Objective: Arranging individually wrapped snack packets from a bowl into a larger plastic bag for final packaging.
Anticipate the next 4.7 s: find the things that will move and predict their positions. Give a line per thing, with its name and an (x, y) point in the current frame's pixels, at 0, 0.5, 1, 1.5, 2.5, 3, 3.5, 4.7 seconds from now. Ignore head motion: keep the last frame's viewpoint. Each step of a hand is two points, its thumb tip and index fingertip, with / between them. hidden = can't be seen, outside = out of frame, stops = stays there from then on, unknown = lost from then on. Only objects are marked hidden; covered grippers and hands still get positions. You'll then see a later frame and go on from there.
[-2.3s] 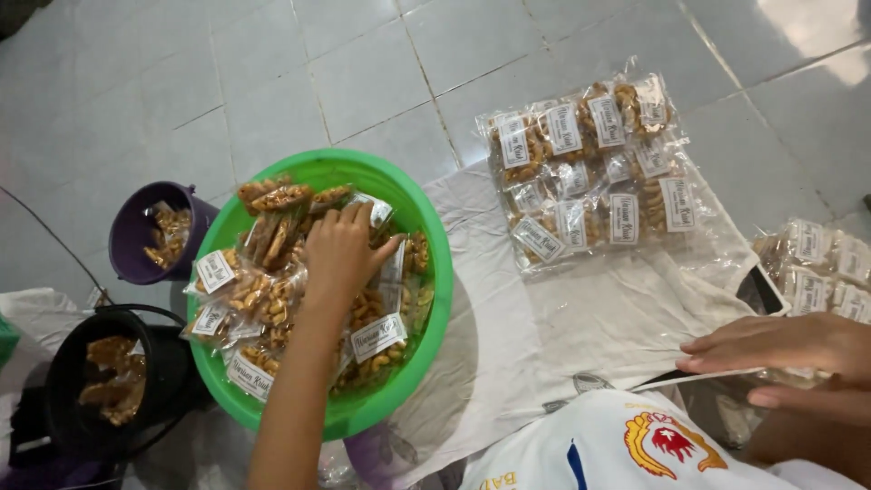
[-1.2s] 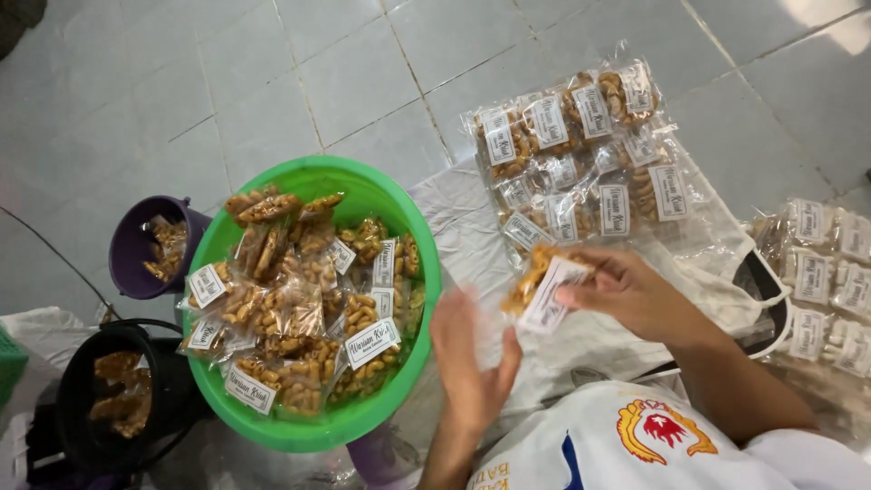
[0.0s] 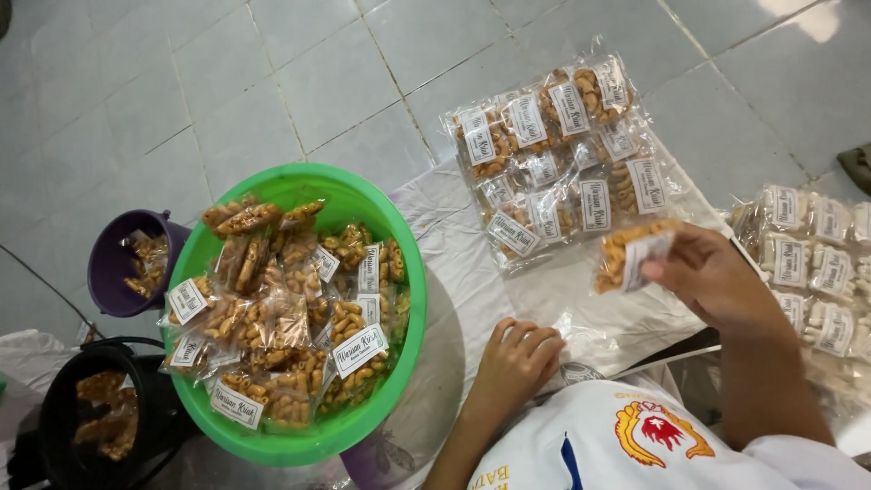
labeled packet of golden snacks: (636, 257) (608, 373) (603, 308) (554, 226) (510, 211) (506, 209) (504, 208) (496, 197)
left hand: (555, 353)/(557, 343) (564, 314)/(563, 300) (583, 343)/(579, 325) (599, 373)/(601, 361) (589, 354)/(598, 358) (583, 350)/(593, 356) (588, 353)/(593, 355) (550, 388)/(544, 332)
right hand: (650, 274)/(632, 256) (622, 368)/(579, 334) (630, 314)/(599, 273) (559, 280)/(571, 206) (534, 235)/(536, 218) (525, 236)/(535, 214) (528, 225)/(525, 215) (768, 415)/(712, 405)

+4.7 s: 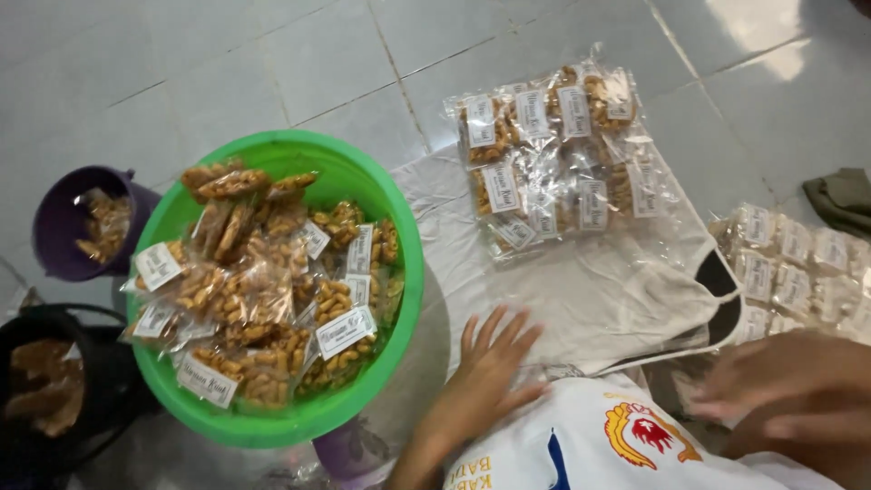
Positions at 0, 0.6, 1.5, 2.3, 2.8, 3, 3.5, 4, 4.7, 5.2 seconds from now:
labeled packet of golden snacks: (291, 186) (290, 181) (550, 334) (678, 311) (619, 342) (605, 274) (590, 219) (594, 245) (583, 201) (568, 191)
large clear plastic bag: (578, 211) (578, 211) (578, 211) (578, 211) (594, 206) (595, 213) (592, 222) (595, 225) stops
left hand: (546, 388)/(544, 332) (298, 202)/(280, 174) (532, 358)/(484, 302) (561, 339)/(559, 333) (557, 320)/(559, 306) (572, 343)/(575, 336) (579, 371)/(579, 360) stops
right hand: (762, 427)/(710, 414) (745, 370)/(719, 360) (570, 356)/(554, 320) (699, 319)/(696, 281) (641, 337)/(610, 307) (632, 284)/(621, 248) (578, 237)/(605, 207) (594, 249)/(601, 216) (591, 221)/(617, 185) (572, 202)/(588, 185)

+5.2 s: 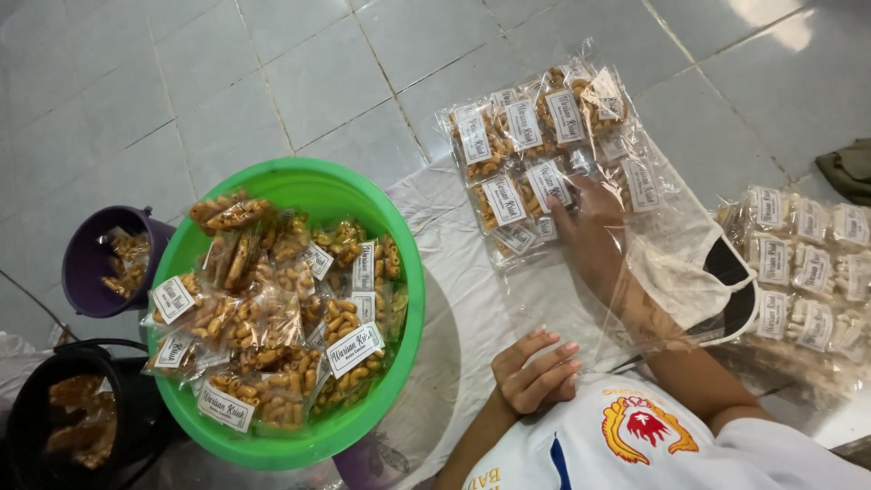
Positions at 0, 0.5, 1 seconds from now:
left hand: (575, 368)/(574, 361) (571, 369)/(569, 358) (478, 402)/(468, 368)
right hand: (552, 198)/(569, 180) (560, 231)/(575, 192) (778, 432)/(706, 408)

